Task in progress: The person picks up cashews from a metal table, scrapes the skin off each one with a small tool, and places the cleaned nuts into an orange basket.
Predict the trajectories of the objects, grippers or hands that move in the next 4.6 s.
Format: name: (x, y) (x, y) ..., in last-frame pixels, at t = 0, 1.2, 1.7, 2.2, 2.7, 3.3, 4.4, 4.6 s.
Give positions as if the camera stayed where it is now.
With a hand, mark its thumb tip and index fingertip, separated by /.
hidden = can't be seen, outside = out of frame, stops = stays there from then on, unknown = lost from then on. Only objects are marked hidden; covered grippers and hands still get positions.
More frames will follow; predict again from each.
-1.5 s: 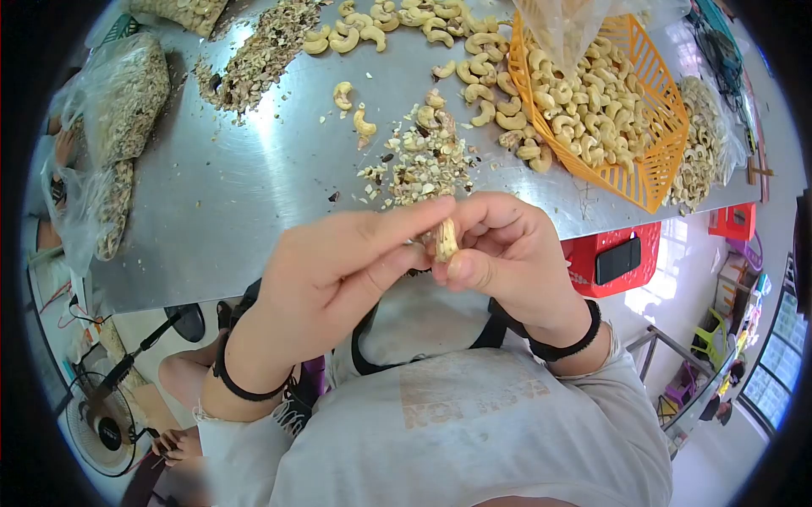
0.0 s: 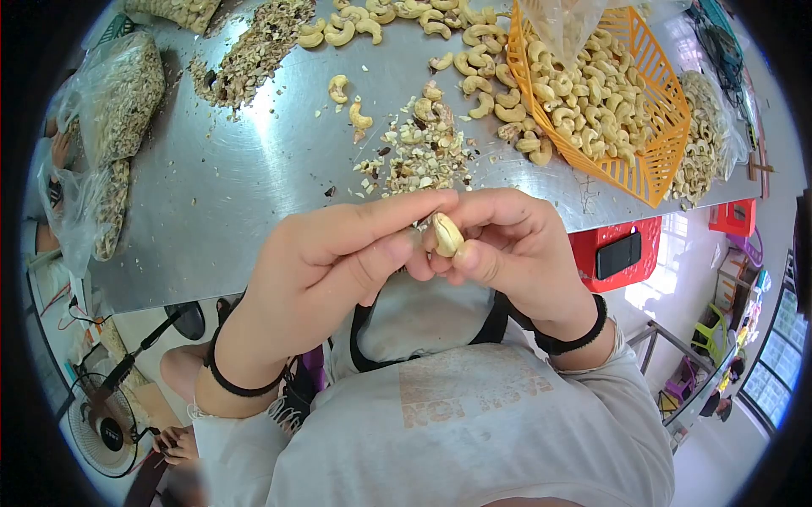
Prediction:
small wooden-handled scraping knife: (420, 226) (420, 237) (424, 242) (428, 246) (425, 241) (420, 243) (320, 84) (357, 150)
cashew nut: (336, 87) (336, 87) (336, 87) (336, 87) (336, 87) (336, 87) (359, 84) (432, 167)
left hand: (403, 246)/(433, 195) (418, 257)/(436, 179) (414, 261)/(453, 198) (410, 261)/(447, 202) (410, 258)/(439, 194) (406, 235)/(433, 191) (354, 93)/(338, 79) (406, 157)/(394, 132)
right hand: (457, 254)/(439, 231) (465, 241)/(450, 225) (461, 256)/(454, 230) (453, 258)/(455, 235) (453, 247)/(449, 238) (464, 242)/(438, 228) (532, 189)/(543, 154) (460, 231)/(471, 163)

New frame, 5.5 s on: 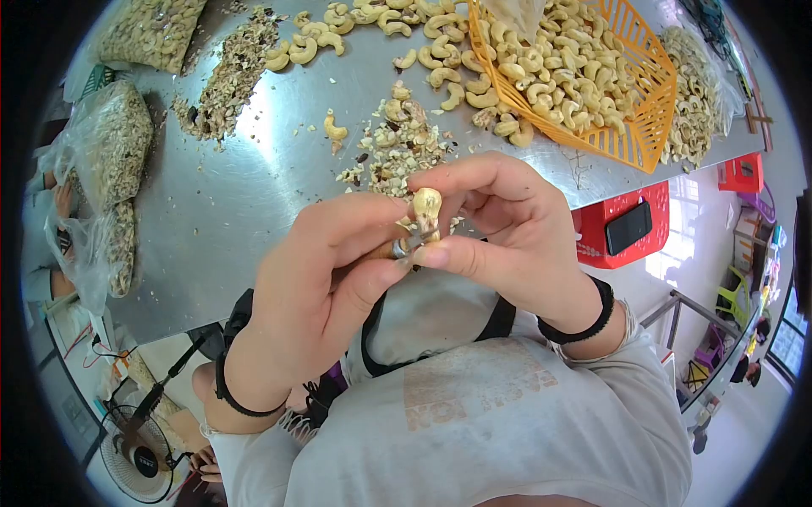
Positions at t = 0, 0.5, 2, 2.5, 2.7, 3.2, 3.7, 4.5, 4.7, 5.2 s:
small wooden-handled scraping knife: (393, 250) (397, 255) (406, 238) (405, 232) (392, 227) (394, 227) (395, 247) (394, 234) (395, 242) (394, 233)
left hand: (389, 268)/(383, 203) (394, 270)/(411, 200) (393, 252)/(415, 197) (385, 242)/(415, 189) (376, 247)/(399, 194) (381, 246)/(406, 185) (396, 264)/(413, 195) (382, 251)/(409, 196) (387, 264)/(411, 198) (383, 255)/(410, 201)
right hand: (425, 256)/(420, 190) (424, 271)/(420, 206) (418, 261)/(421, 209) (413, 251)/(420, 200) (408, 249)/(416, 201) (419, 240)/(422, 180) (416, 254)/(429, 197) (415, 243)/(428, 187) (414, 254)/(427, 197) (412, 256)/(419, 203)

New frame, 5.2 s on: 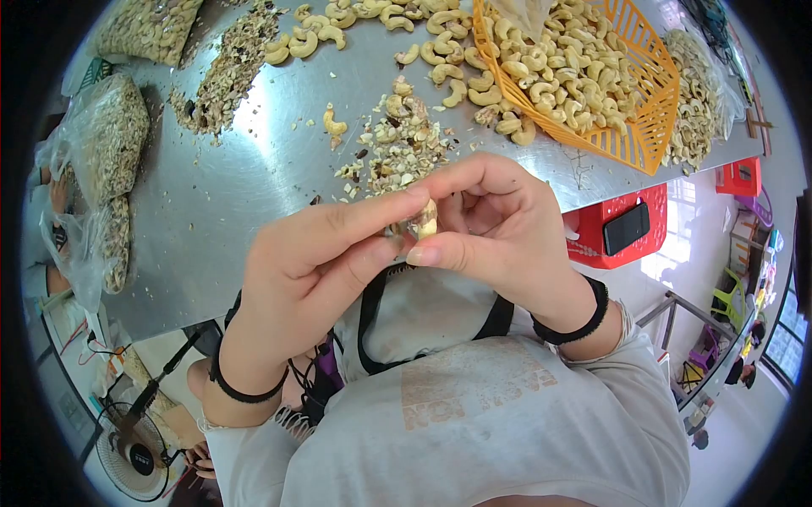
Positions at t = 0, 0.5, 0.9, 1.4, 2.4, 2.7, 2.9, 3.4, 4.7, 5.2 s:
small wooden-handled scraping knife: (396, 231) (395, 235) (394, 239) (391, 243) (383, 223) (395, 237) (401, 245) (393, 222) (366, 204) (397, 206)
cashew nut: (426, 219) (425, 222) (427, 216) (424, 219) (427, 217) (436, 227) (439, 235) (438, 232) (422, 198) (437, 192)
left hand: (384, 253)/(413, 198) (385, 253)/(416, 202) (385, 255)/(416, 202) (391, 267)/(408, 188) (377, 244)/(404, 190) (397, 260)/(407, 191) (394, 265)/(418, 201) (385, 246)/(412, 188) (400, 214)/(407, 182) (396, 217)/(384, 134)
right hand: (415, 255)/(422, 201) (413, 256)/(420, 203) (418, 252)/(422, 200) (422, 260)/(424, 202) (431, 230)/(426, 197) (452, 218)/(437, 193) (447, 228)/(434, 207) (451, 236)/(445, 204) (445, 216)/(454, 174) (435, 225)/(429, 159)

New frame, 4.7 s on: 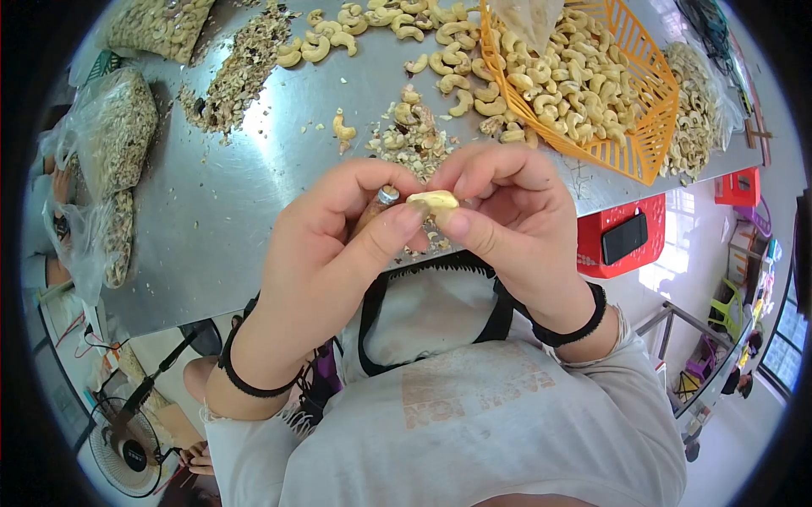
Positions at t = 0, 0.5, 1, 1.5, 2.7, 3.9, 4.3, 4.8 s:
small wooden-handled scraping knife: (379, 207) (409, 210) (420, 206) (408, 204) (366, 192) (412, 205) hidden hidden
cashew nut: (433, 203) (447, 198) (439, 215) (439, 193) (433, 205) (447, 194) (447, 192) (581, 94)
left hand: (412, 217)/(417, 188) (408, 220)/(398, 141) (398, 227)/(429, 157) (404, 220)/(418, 154) (392, 201)/(402, 185) (406, 222)/(432, 164) (398, 200)/(422, 157) (353, 186)/(382, 153)
right hand: (455, 220)/(464, 181) (444, 228)/(440, 167) (435, 255)/(443, 195) (451, 223)/(458, 182) (442, 228)/(444, 185) (461, 219)/(470, 186) (464, 217)/(465, 178) (578, 118)/(593, 84)

